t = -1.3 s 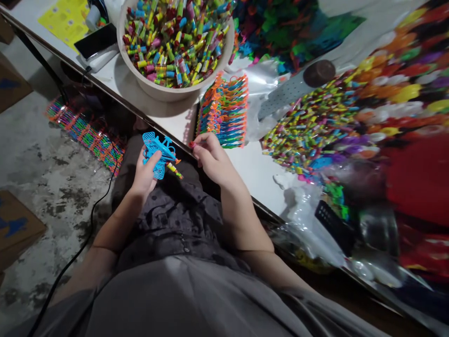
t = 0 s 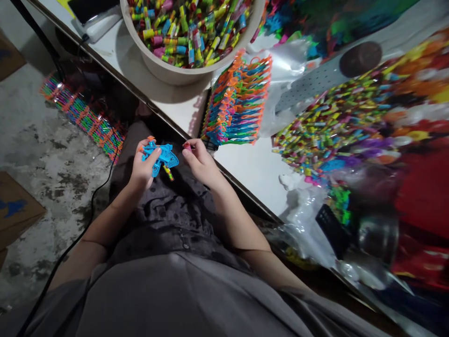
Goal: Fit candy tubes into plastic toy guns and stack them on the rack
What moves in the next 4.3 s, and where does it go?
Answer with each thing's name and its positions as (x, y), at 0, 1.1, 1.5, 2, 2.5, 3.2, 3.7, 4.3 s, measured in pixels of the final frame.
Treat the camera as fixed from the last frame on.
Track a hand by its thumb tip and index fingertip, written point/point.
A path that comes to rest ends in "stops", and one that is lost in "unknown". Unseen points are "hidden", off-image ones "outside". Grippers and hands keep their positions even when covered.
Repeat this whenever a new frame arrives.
blue toy gun with yellow candy tube: (157, 162) (159, 164) (163, 167) (168, 171) (165, 168) (182, 185) (204, 130) (204, 135)
blue toy gun with orange tip: (166, 155) (169, 157) (170, 162) (174, 166) (175, 164) (242, 146) (231, 141) (234, 144)
pink candy tube with red cap: (188, 146) (183, 150) (182, 157) (187, 161) (186, 162) hidden hidden hidden
left hand: (160, 148)/(151, 141) (168, 149)/(158, 143) (170, 153)/(159, 145) (173, 155)/(164, 151) (174, 157)/(166, 147) (175, 197)/(174, 188) (204, 136)/(197, 131) (200, 139)/(195, 134)
right hand: (181, 151)/(181, 149) (181, 154)/(176, 146) (182, 161)/(176, 154) (188, 166)/(183, 159) (188, 167)/(181, 160) (223, 140)/(225, 142) (223, 145)/(223, 144) (223, 142)/(224, 146)

